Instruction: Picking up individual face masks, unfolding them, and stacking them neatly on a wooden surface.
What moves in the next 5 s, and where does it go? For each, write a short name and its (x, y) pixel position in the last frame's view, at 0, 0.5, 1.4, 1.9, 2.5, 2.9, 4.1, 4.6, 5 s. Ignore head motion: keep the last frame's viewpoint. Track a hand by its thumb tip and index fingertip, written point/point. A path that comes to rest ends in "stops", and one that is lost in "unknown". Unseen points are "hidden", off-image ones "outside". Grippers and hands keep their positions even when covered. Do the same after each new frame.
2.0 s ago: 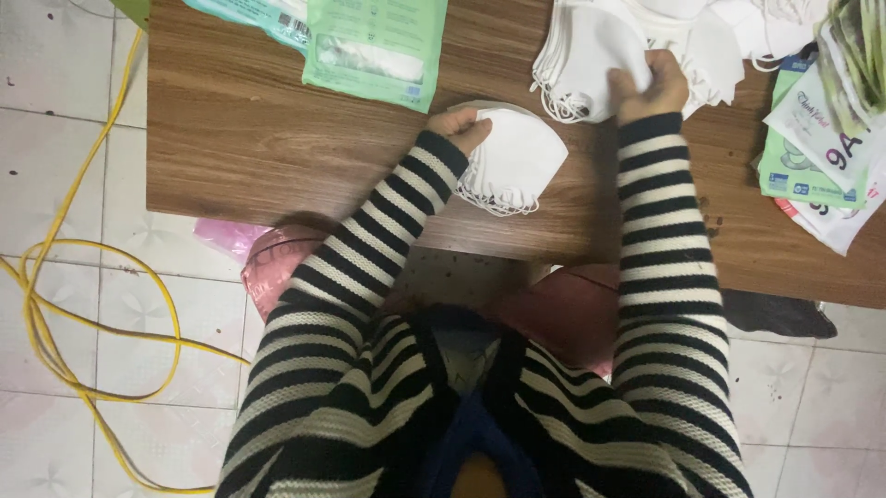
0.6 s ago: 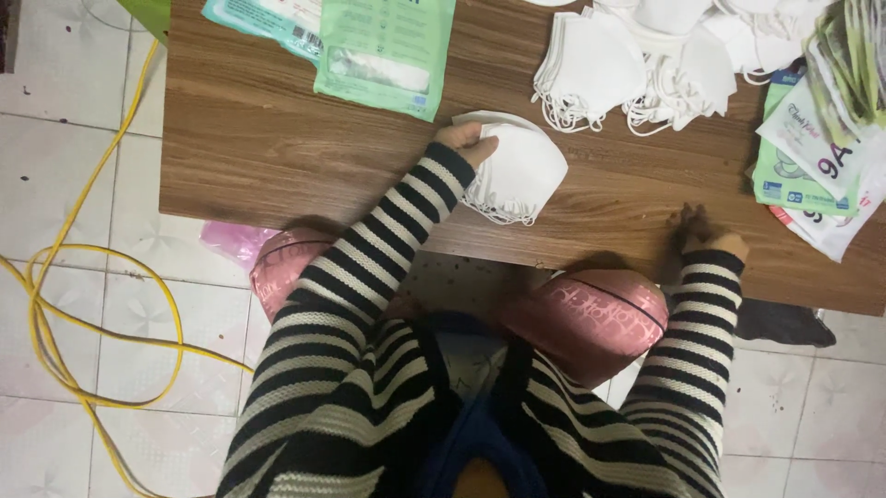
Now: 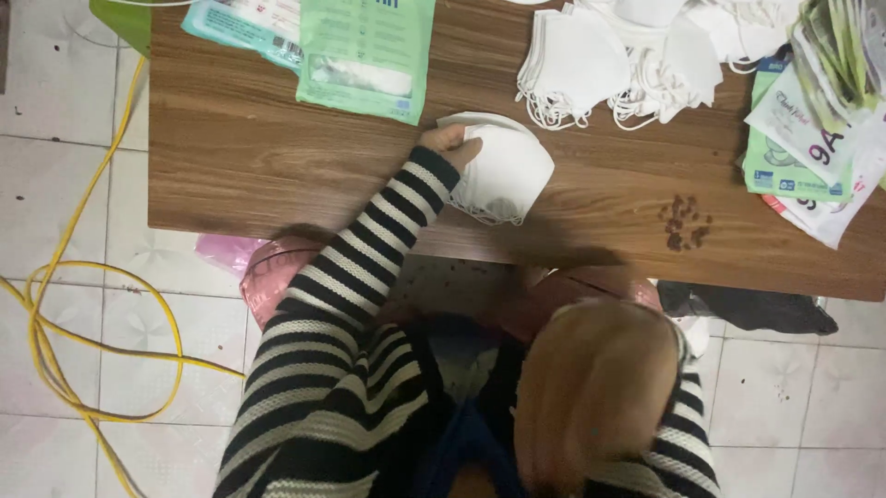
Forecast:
white face mask: hidden hidden hidden hidden (547, 136) (519, 149) (503, 159) (500, 159) (530, 172)
right hand: (586, 307)/(591, 301) (587, 89)/(587, 71) (586, 99)/(631, 50) (617, 77)/(625, 69) (580, 111)/(586, 101) (558, 121)/(564, 117) (518, 153)/(521, 124) (518, 156)/(510, 125) (543, 148)/(549, 142)

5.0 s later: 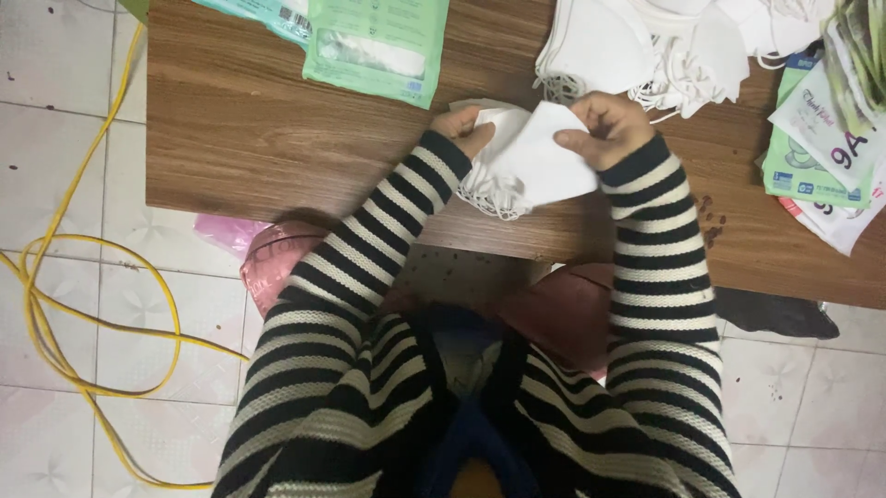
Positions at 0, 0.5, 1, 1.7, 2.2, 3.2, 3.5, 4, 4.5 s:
white face mask: (545, 159) (518, 163) (527, 161) (527, 161) hidden hidden hidden hidden hidden
white face mask: hidden hidden hidden (589, 57) (550, 138) (523, 149) (512, 123) (491, 111) hidden
white face mask: hidden hidden hidden hidden hidden (594, 51) (594, 58) (572, 108) (532, 123)
left hand: (487, 131)/(491, 114) (508, 138)/(506, 113) (487, 148)/(497, 94) (493, 143)/(505, 140) (503, 113)/(503, 132) (492, 125)/(495, 124) (482, 101)/(488, 86) (469, 89)/(481, 89) (474, 96)/(488, 85)
right hand: (561, 134)/(568, 128) (518, 138)/(534, 140) (600, 70)/(645, 22) (627, 59)/(636, 48) (581, 119)/(586, 111) (604, 77)/(626, 42) (634, 60)/(637, 52) (607, 87)/(619, 77) (570, 96)/(577, 89)

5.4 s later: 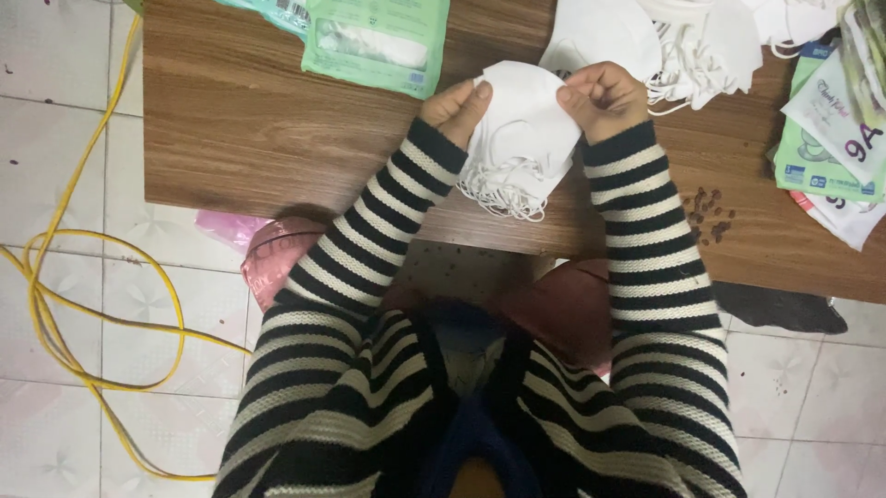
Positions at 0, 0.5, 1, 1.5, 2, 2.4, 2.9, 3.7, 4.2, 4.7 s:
pile of white face masks: (601, 33) (601, 33) (601, 33) (601, 33) (601, 33) (601, 33) (579, 78) (577, 62) stops
white face mask: hidden hidden hidden (593, 43) (555, 98) (521, 111) (508, 95) (514, 111) (500, 106) hidden
white face mask: hidden hidden hidden hidden hidden hidden hidden (594, 80) (599, 93) (532, 135)
left hand: (481, 89)/(501, 89) (472, 79)/(493, 80) (480, 92)/(489, 76) (480, 97)/(492, 86) (472, 85)/(485, 90) (479, 92)/(489, 83) (460, 77)/(467, 67) (472, 88)/(487, 84) (480, 89)/(488, 99) (499, 108)/(507, 102)
right hand: (561, 89)/(570, 84) (575, 89)/(585, 84) (603, 57)/(621, 44) (631, 51)/(639, 39) (597, 82)/(602, 80) (583, 74)/(580, 80) (598, 81)/(607, 60) (637, 64)/(631, 61) (646, 60)/(651, 63) (562, 101)/(566, 100)

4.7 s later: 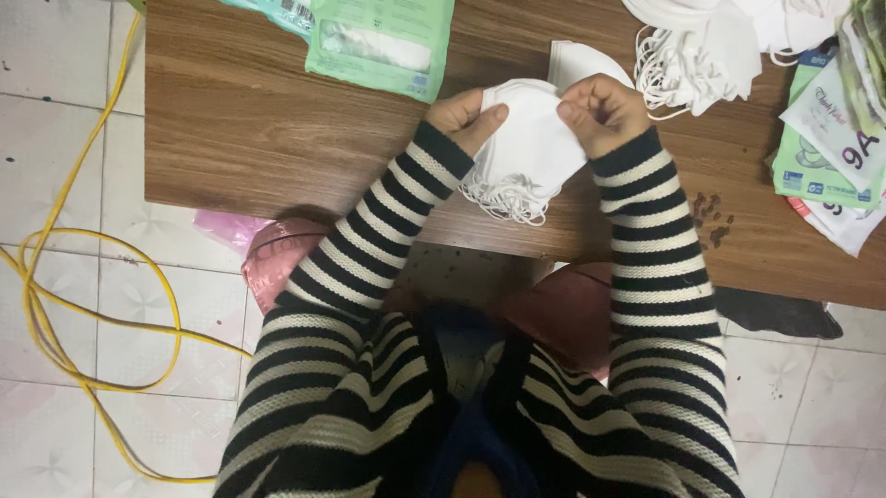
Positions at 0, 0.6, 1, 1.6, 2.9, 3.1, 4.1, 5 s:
white face mask: (533, 138) (533, 123) (520, 118) (507, 110) hidden hidden hidden hidden
white face mask: hidden (591, 70) (608, 70) (592, 116) (507, 92) (508, 92) hidden hidden
white face mask: hidden hidden hidden hidden (593, 82) (615, 71) (551, 142) (524, 120)
left hand: (501, 112)/(509, 106) (488, 99)/(499, 88) (481, 97)/(492, 94) (479, 93)/(488, 85) (461, 75)/(464, 64) (464, 79)/(467, 66) (489, 93)/(489, 72) (484, 100)/(490, 81)
right hand: (563, 105)/(566, 104) (588, 102)/(631, 45) (655, 53)/(657, 47) (610, 96)/(612, 87) (614, 90)/(625, 65) (659, 70)/(662, 57) (570, 113)/(572, 117) (602, 91)/(638, 60)

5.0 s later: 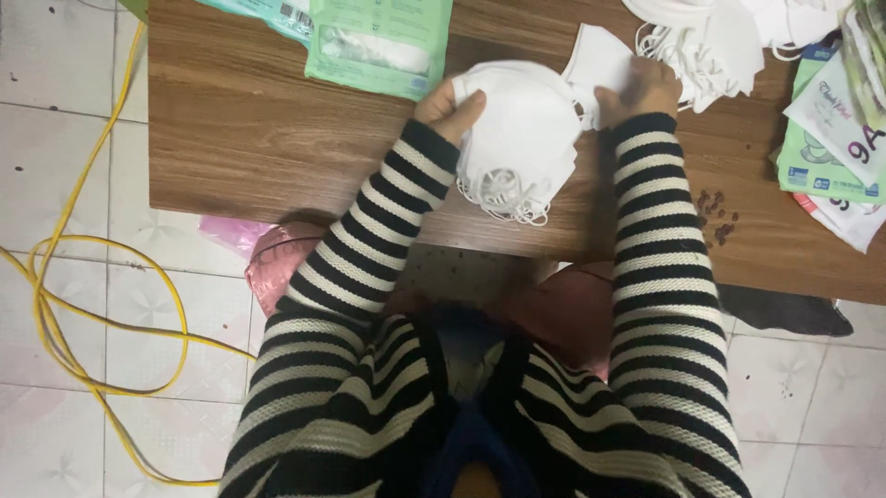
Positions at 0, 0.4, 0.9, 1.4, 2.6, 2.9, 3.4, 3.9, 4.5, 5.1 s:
stack of white face masks: (518, 180) (518, 180) (518, 180) (518, 180) (518, 180) (518, 180) (514, 170) (533, 141) (676, 58) (676, 58)
white face mask: (599, 69) (592, 76) (563, 127) (530, 144) hidden hidden hidden hidden hidden hidden
white face mask: hidden hidden (590, 61) (590, 61) (541, 124) (518, 135) (491, 106) (471, 80) (501, 121) (500, 122)
left hand: (480, 103)/(487, 83) (492, 115)/(495, 90) (489, 109)/(493, 93) (510, 127)/(506, 106) (502, 118)/(505, 121) (464, 75)/(496, 124) (461, 86)/(460, 81) (442, 68)/(448, 60) (481, 103)/(491, 99) (478, 99)/(487, 85)
right hand: (600, 91)/(636, 59) (621, 90)/(632, 66) (588, 113)/(589, 111) (549, 130)/(555, 130) (574, 130)/(570, 90) (541, 144)/(538, 109) (527, 173)/(542, 93) (539, 154)/(569, 79) (665, 74)/(731, 5) (684, 67)/(702, 22)

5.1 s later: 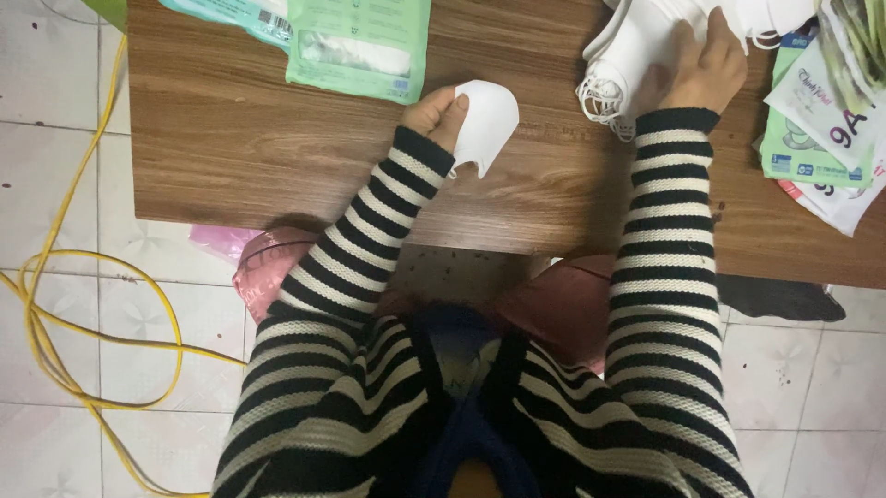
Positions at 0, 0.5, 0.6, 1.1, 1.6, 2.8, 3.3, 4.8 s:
white face mask: (658, 48) (575, 97) (548, 127) (512, 147) (499, 133) hidden hidden hidden
white face mask: hidden hidden hidden (645, 66) (650, 60) (503, 144) (503, 131) (491, 125)
white face mask: hidden hidden hidden hidden hidden (643, 70) (644, 61) (558, 135)
left hand: (462, 102)/(471, 89) (459, 97)/(473, 89) (464, 102)/(476, 93) (478, 118)/(491, 115) (471, 113)/(482, 104) (482, 119)/(489, 116) (475, 114)/(483, 101) (470, 112)/(479, 106)
right hand: (666, 65)/(680, 21) (616, 72)/(630, 71) (571, 97)/(587, 92) (533, 111)/(540, 111) (651, 74)/(678, 50) (517, 136)/(528, 110) (652, 71)/(678, 38) (583, 97)/(596, 94)

